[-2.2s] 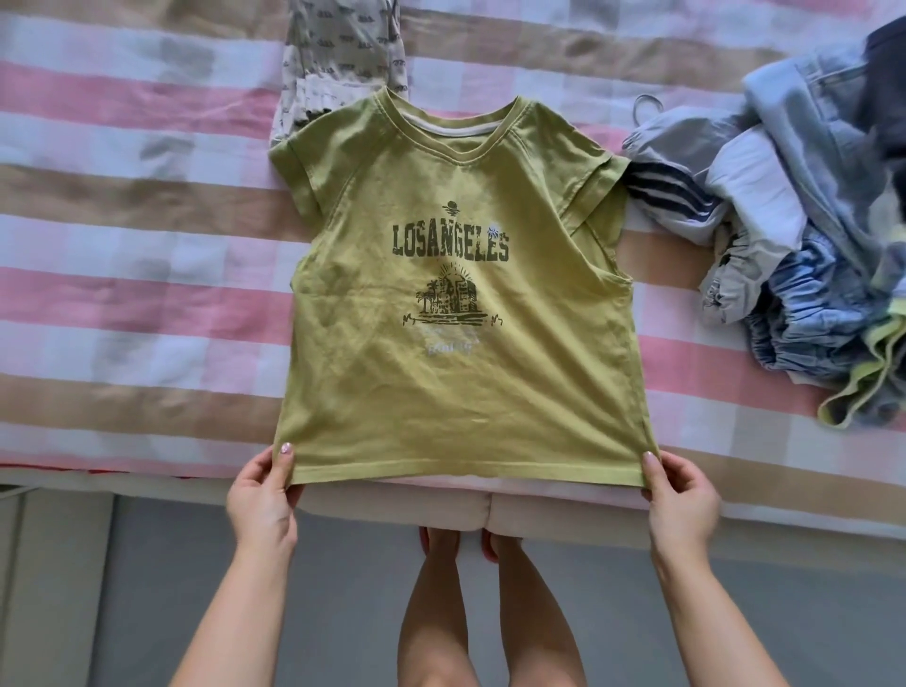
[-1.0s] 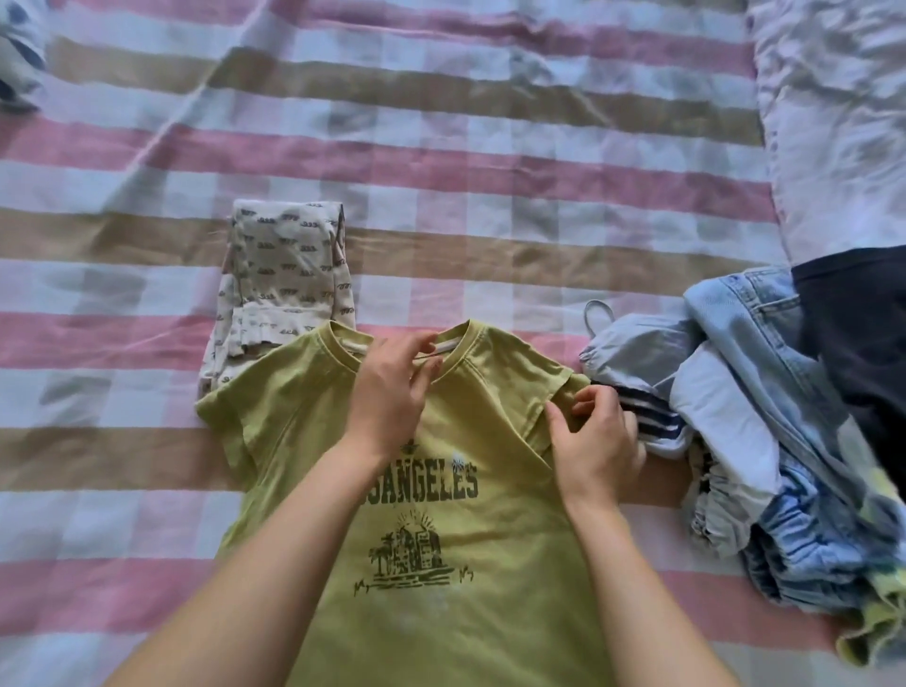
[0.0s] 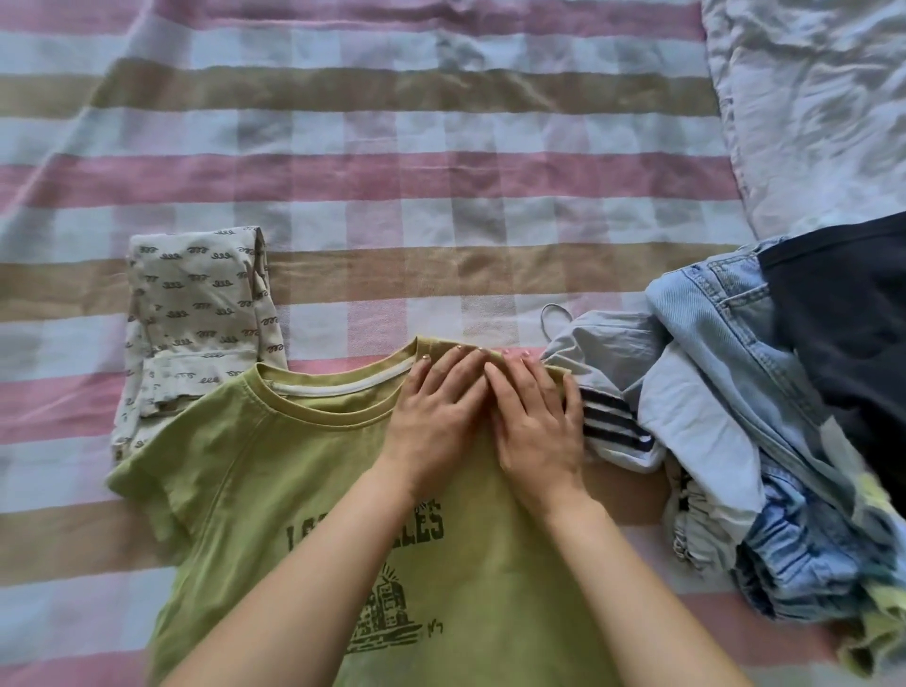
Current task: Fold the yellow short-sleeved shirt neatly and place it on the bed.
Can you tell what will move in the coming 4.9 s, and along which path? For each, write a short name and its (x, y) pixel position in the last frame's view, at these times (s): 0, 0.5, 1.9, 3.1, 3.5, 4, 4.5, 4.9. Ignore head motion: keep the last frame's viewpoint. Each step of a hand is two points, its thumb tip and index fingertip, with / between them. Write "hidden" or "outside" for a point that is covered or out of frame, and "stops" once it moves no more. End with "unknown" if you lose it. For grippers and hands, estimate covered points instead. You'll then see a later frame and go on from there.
yellow-green Los Angeles T-shirt: (375, 567) (373, 617) (376, 651) (388, 610) (388, 625) outside outside outside
left hand: (484, 402)/(491, 368) (315, 643)/(320, 603) outside (137, 534)/(146, 544) outside outside outside (627, 597)/(567, 555)
right hand: (492, 399)/(493, 363) (568, 650)/(560, 629) outside (586, 459)/(594, 462) (609, 661)/(618, 647) outside outside outside

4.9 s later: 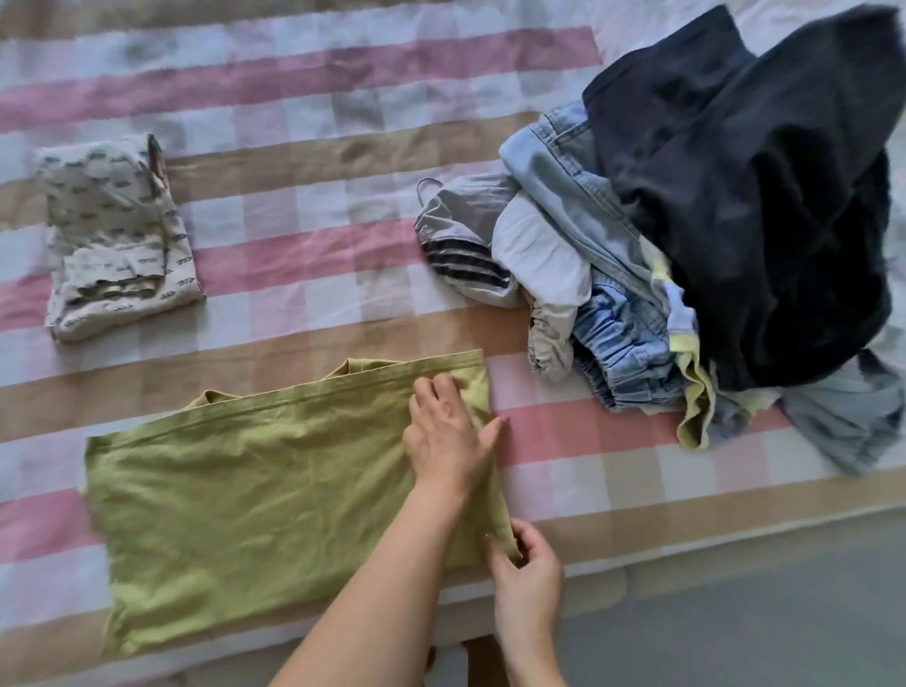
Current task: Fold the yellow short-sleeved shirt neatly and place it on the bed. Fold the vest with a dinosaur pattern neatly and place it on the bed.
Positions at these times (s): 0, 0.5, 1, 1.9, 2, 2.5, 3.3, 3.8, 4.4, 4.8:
yellow-green Los Angeles T-shirt: (297, 496) (238, 506) (270, 501) (245, 498) (221, 441) (182, 234) (175, 249) (136, 245) stops
dinosaur-print vest with yellow trim: (687, 361) (687, 361) (687, 361) (687, 361) (687, 361) (687, 361) (687, 361) (687, 361) (687, 361) (683, 333)
black short-sleeved shirt: (750, 198) (750, 198) (750, 198) (750, 198) (750, 198) (750, 198) (750, 198) (750, 198) (772, 181) (842, 153)
left hand: (499, 409)/(450, 385) (365, 416)/(354, 397) (117, 494)/(106, 469) (65, 497)/(58, 504) outside outside (44, 309)/(10, 289) (421, 280)/(428, 268) (678, 296)/(702, 273) (659, 305)/(730, 193)
right hand: (485, 534)/(485, 529) (339, 613)/(327, 595) (134, 673)/(105, 643) (193, 462)/(181, 472) (148, 399)/(144, 411) (139, 169)/(140, 171) (209, 252)/(223, 253) (553, 282)/(539, 275) (719, 299)/(745, 286) (757, 260)/(768, 252)

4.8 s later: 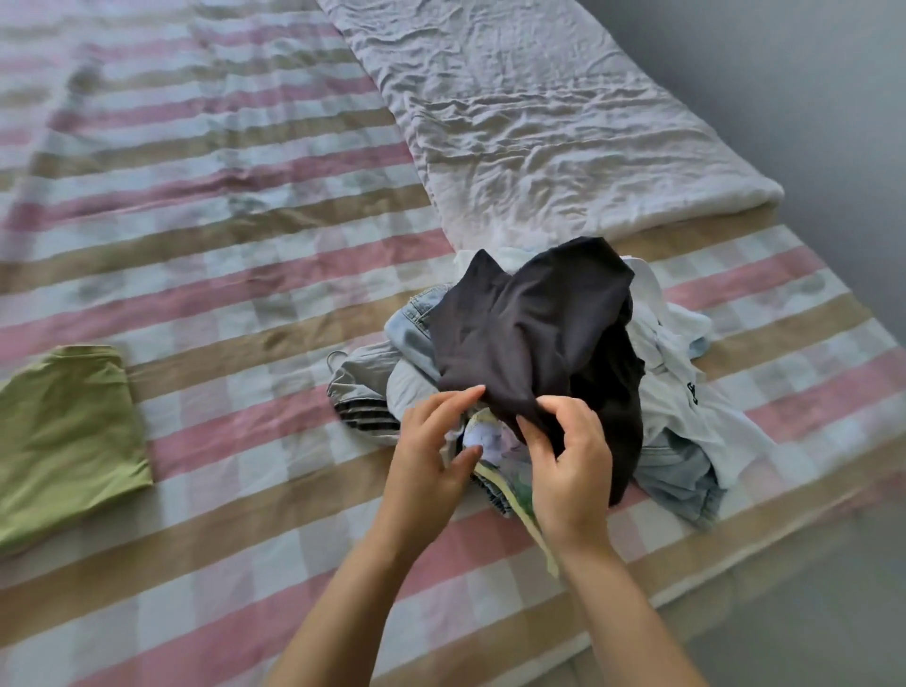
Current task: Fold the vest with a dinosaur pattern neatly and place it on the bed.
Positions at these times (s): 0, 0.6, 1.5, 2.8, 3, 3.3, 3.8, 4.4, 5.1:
dinosaur-print vest with yellow trim: (503, 460) outside outside outside outside outside outside outside (150, 628)
black short-sleeved shirt: (545, 347) (136, 588) (195, 512) (402, 442) (507, 388) (518, 377) (547, 363) stops
left hand: (475, 448)/(485, 382) (102, 616)/(100, 578) (45, 472)/(44, 465) (299, 444)/(299, 424) (438, 363)/(441, 340) (500, 357)/(496, 321) (363, 434)/(377, 407) outside (135, 568)/(144, 547)
right hand: (520, 413)/(527, 406) (92, 580)/(75, 591) (237, 462)/(215, 470) (402, 429)/(409, 393) (534, 363)/(562, 322) (580, 363)/(592, 323) (457, 447)/(452, 417) outside (307, 495)/(294, 502)

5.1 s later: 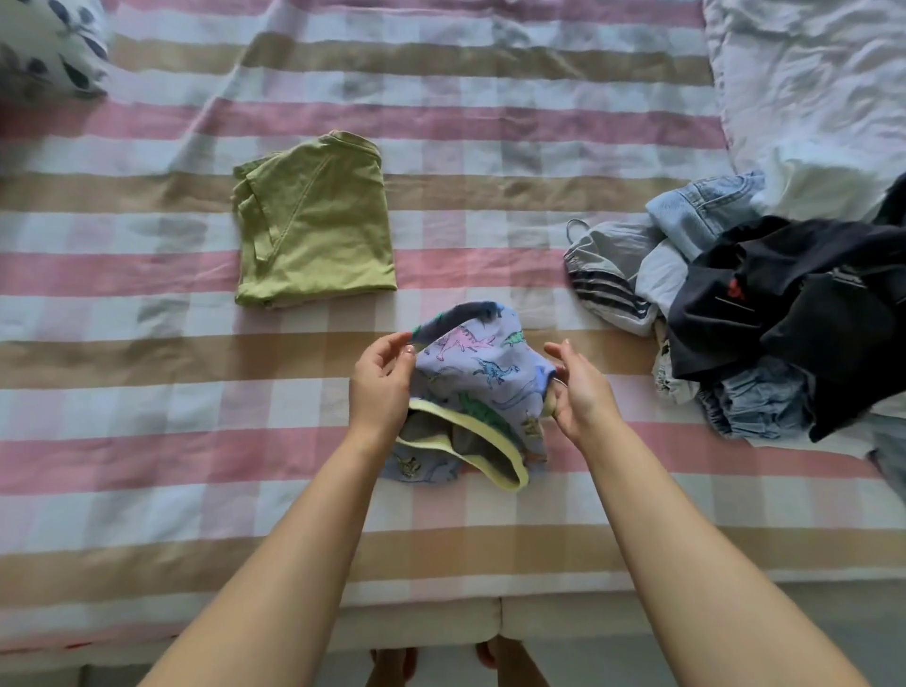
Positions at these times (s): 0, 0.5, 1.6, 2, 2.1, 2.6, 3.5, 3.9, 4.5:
dinosaur-print vest with yellow trim: (470, 394) (471, 388) (459, 428) hidden hidden hidden (414, 543) (430, 442) (437, 417)
left hand: (408, 348)/(412, 334) (396, 451)/(400, 397) (360, 344)/(370, 340) outside outside (42, 230)/outside (303, 393)/(319, 440) (340, 307)/(343, 328) (344, 248)/(334, 259)
right hand: (558, 342)/(537, 345) (503, 505)/(522, 465) (585, 350)/(599, 383) outside outside outside (586, 389)/(576, 384) (552, 314)/(542, 308) (518, 255)/(517, 251)

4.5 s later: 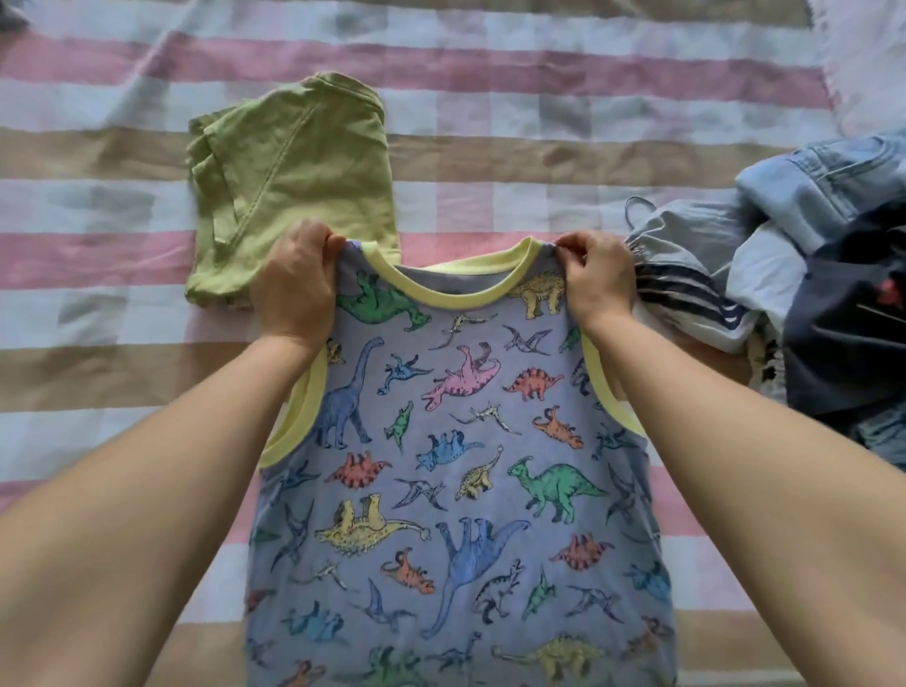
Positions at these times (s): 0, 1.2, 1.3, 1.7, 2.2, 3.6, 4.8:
dinosaur-print vest with yellow trim: (460, 475) (459, 458) (460, 455) (457, 460) (459, 477) (459, 427) (463, 490)
left hand: (331, 228)/(319, 244) (315, 631)/(267, 593) (302, 638)/(245, 613) (263, 651)/(251, 659) outside (256, 340)/(264, 352) (282, 557)/(249, 539)
right hand: (563, 242)/(559, 237) (648, 628)/(676, 601) (652, 629)/(664, 620) (651, 654)/(664, 639) outside (633, 314)/(627, 325) (651, 580)/(670, 563)

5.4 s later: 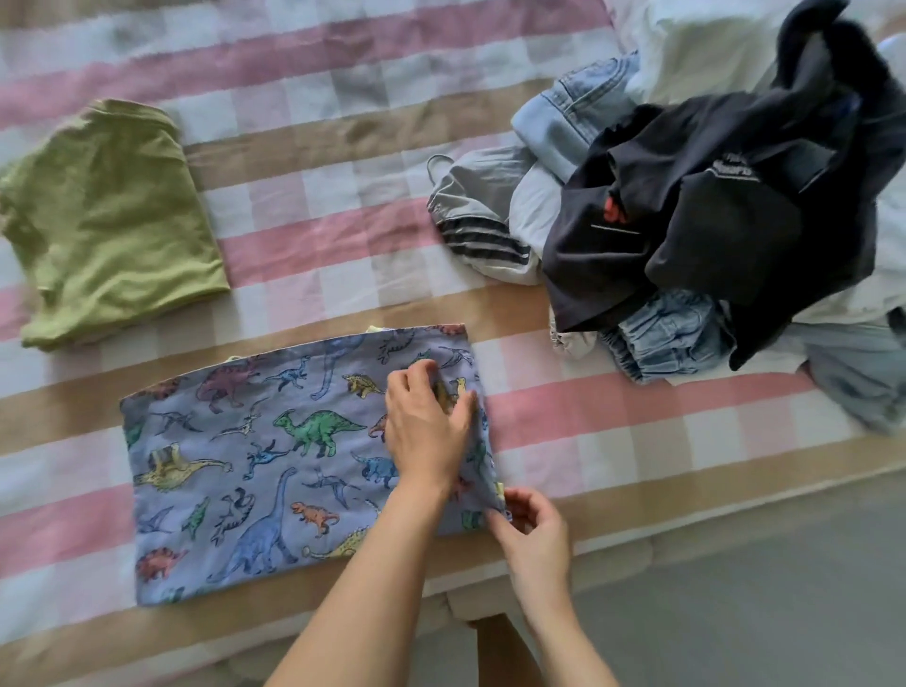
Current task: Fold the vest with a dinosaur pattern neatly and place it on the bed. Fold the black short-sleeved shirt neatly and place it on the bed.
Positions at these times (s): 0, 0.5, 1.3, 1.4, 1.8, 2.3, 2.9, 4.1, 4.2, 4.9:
dinosaur-print vest with yellow trim: (304, 460) (286, 462) (209, 484) (217, 481) (231, 477) (172, 487) (68, 193) (106, 247) (117, 247) (107, 228)
left hand: (467, 387)/(430, 366) (420, 372)/(421, 358) (128, 448)/(113, 430) (127, 476)/(107, 460) (173, 498)/(161, 506) (117, 475)/(99, 475) outside (19, 257)/(37, 279) (32, 227)/(35, 241) (4, 190)/outside
right hand: (485, 512)/(494, 495) (445, 530)/(452, 514) (138, 608)/(146, 578) (212, 527)/(227, 498) (291, 468)/(311, 455) (233, 432)/(220, 437) (111, 128)/(108, 119) (172, 224)/(200, 214) (154, 189)/(184, 182) (152, 139)/(173, 128)

